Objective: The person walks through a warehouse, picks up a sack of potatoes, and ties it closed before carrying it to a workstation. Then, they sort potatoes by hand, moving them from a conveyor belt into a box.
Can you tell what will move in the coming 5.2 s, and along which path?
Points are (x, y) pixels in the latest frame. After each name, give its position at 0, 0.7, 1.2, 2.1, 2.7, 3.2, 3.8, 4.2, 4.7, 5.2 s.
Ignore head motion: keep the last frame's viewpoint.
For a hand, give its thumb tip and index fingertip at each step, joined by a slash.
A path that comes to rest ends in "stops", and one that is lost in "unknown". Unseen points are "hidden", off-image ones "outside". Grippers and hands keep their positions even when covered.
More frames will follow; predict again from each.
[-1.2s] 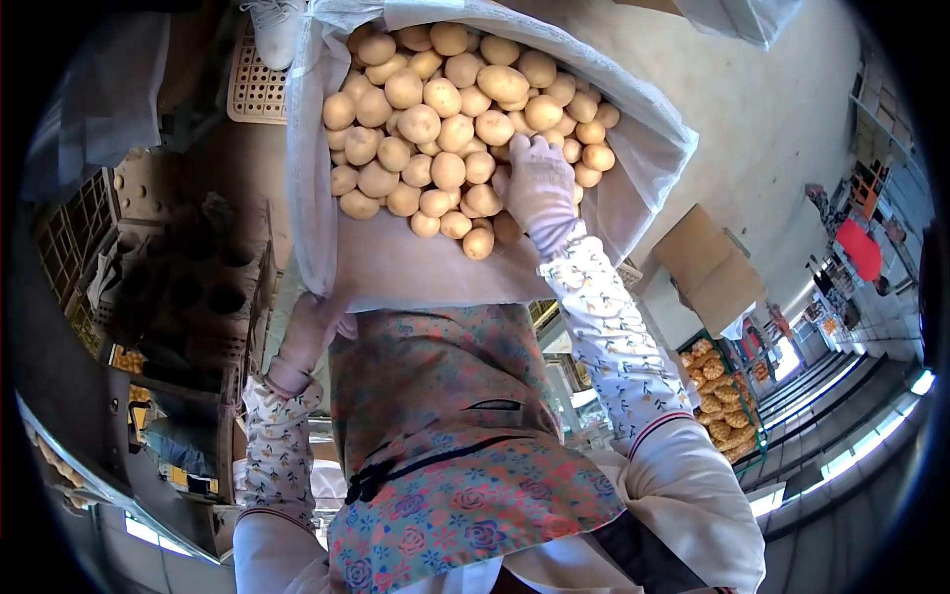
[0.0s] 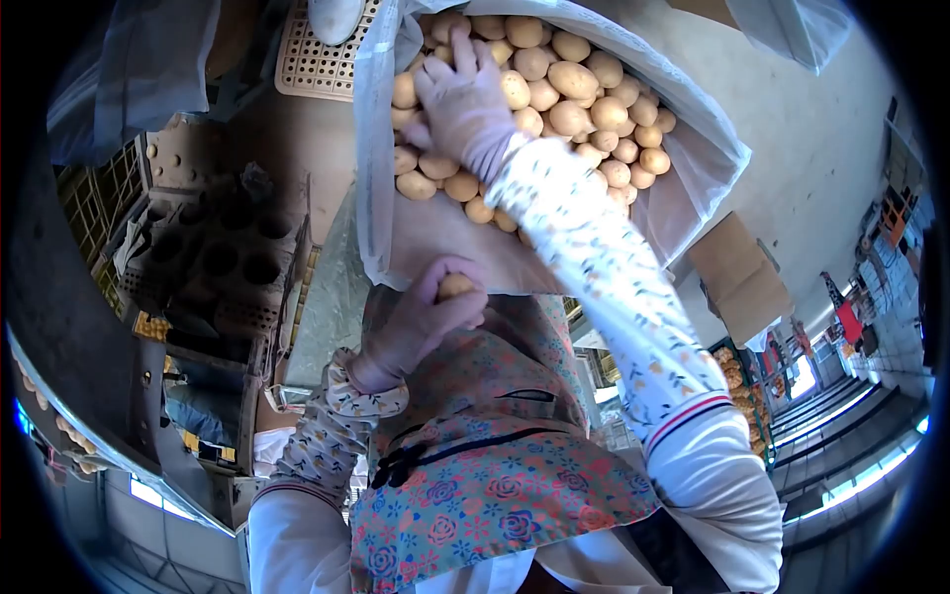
round yellow potato: (456, 288) (478, 311) (493, 338) (459, 294) (450, 267) (471, 296) (489, 303) (477, 267) (424, 300) (309, 417)
left hand: (475, 295)/(479, 280) (492, 343)/(501, 297) (503, 370)/(522, 331) (467, 305)/(485, 269) (445, 276)/(466, 234) (469, 315)/(488, 282) (491, 319)/(513, 289) (482, 307)/(497, 250) (403, 343)/(444, 233) (298, 401)/(305, 350)
right hand: (413, 119)/(425, 76) (559, 228)/(561, 202) (503, 227)/(493, 205) (507, 225)/(513, 187) (497, 150)/(510, 113) (482, 244)/(482, 212) (653, 107)/(660, 108) (554, 173)/(599, 138) (492, 335)/(500, 221) (303, 484)/(237, 395)

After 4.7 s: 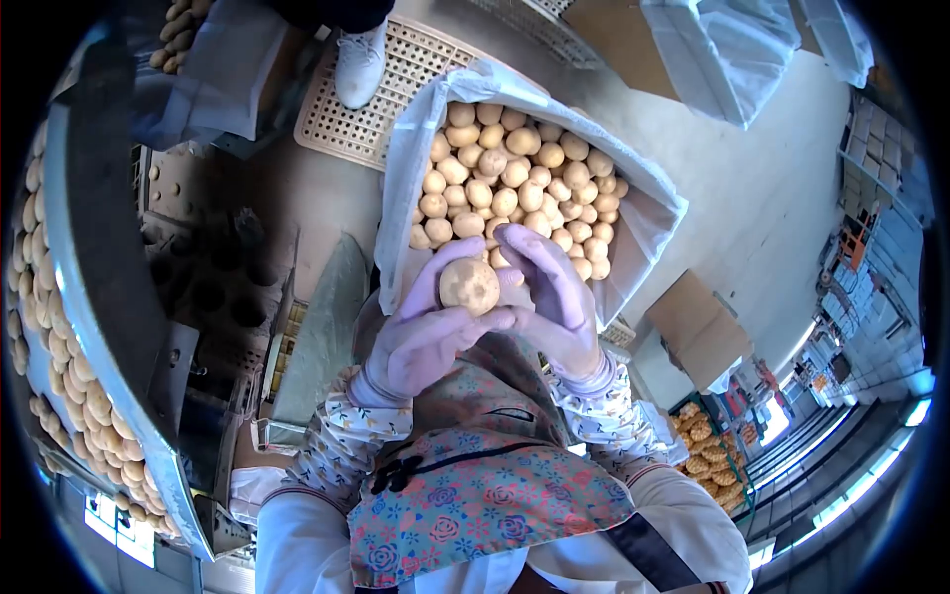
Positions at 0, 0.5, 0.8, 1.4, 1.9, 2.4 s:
round yellow potato: (469, 285) (394, 350) (337, 388) (351, 410) (377, 401) (428, 449)
left hand: (458, 308)/(480, 247) (374, 350)/(382, 314) (307, 412)/(315, 302) (300, 388)/(355, 354) (372, 414)/(383, 340) (437, 495)/(432, 357)
right hand: (508, 317)/(518, 237) (375, 414)/(359, 313) (333, 410)/(303, 341) (334, 459)/(310, 364) (361, 447)/(344, 332) (419, 470)/(454, 428)

